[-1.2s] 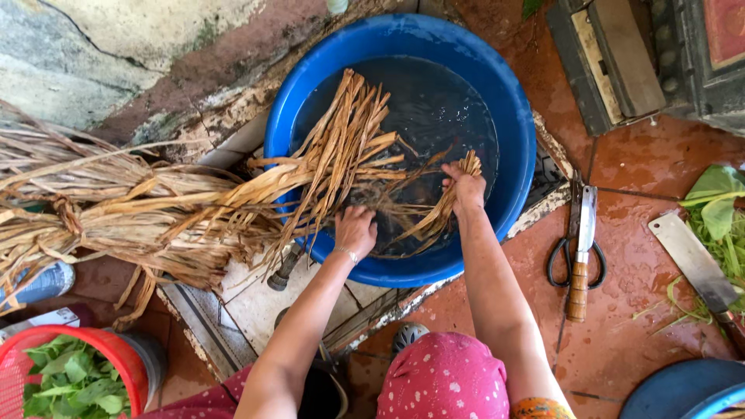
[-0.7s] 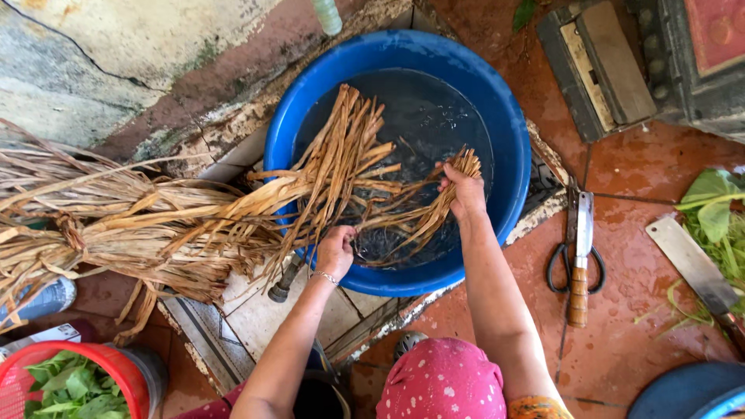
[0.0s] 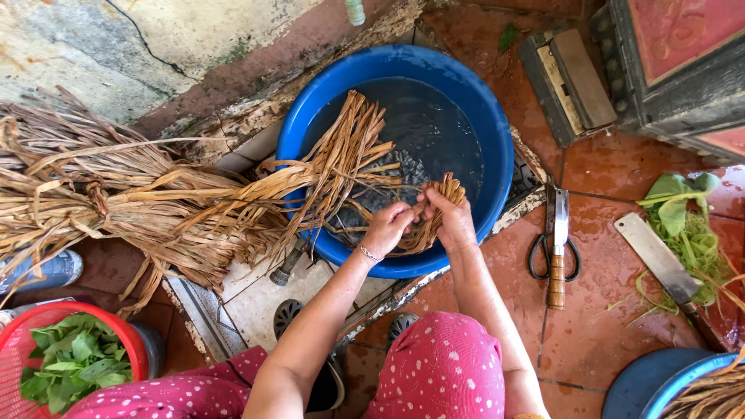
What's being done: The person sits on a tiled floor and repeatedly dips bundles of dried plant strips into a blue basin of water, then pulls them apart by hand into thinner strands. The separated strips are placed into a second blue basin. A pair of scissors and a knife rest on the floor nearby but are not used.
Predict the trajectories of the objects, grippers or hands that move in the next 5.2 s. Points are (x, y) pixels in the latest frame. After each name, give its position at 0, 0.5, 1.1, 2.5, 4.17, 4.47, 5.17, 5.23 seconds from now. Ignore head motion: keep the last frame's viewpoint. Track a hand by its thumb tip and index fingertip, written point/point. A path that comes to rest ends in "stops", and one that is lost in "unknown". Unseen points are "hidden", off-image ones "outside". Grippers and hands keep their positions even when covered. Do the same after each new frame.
small wet bunch of dried plant strips: (424, 229) (434, 220) (459, 212) (435, 213) (484, 154) (494, 89) (453, 185) (454, 184)
loose bundle of tan dried plant strips: (317, 171) (317, 171) (317, 171) (291, 183) (264, 165) (267, 182) (280, 205) (281, 204)
left hand: (413, 212)/(415, 215) (426, 215)/(425, 219) (410, 250)/(406, 250) (320, 213)/(305, 176) (276, 157)/(278, 150) (291, 180)/(284, 155) (313, 187)/(316, 184) (314, 185)/(315, 184)
right hand: (429, 191)/(425, 188) (444, 178)/(447, 176) (522, 159)/(525, 158) (376, 241)/(375, 240) (519, 84)/(522, 86) (594, 18)/(599, 25) (384, 231)/(384, 226) (386, 220)/(386, 221)

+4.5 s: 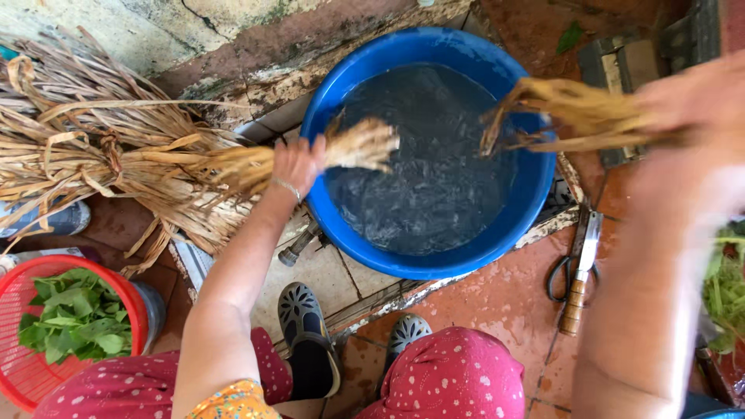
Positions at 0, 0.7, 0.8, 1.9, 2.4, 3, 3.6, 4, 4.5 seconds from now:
small wet bunch of dried plant strips: (576, 113) (486, 194) (488, 195) (481, 202) (487, 217) (534, 199) (490, 179) (489, 191) (491, 195)
loose bundle of tan dried plant strips: (297, 159) (306, 183) (306, 183) (308, 181) (308, 181) (308, 181) (308, 181) (310, 183) (316, 182)
left hand: (321, 162)/(318, 135) (341, 172)/(345, 168) (343, 169)/(344, 168) (449, 227)/(444, 229) (440, 251)/(433, 251) (389, 252)/(384, 252) (363, 200)/(367, 187) (341, 167)/(338, 166) (406, 221)/(406, 218)
right hand: (729, 53)/(734, 63) (404, 229)/(405, 223) (409, 218)/(409, 219) (456, 208)/(457, 206) (526, 177)/(526, 175) (627, 145)/(626, 142) (427, 209)/(422, 195) (420, 217)/(424, 211) (447, 191)/(449, 191)

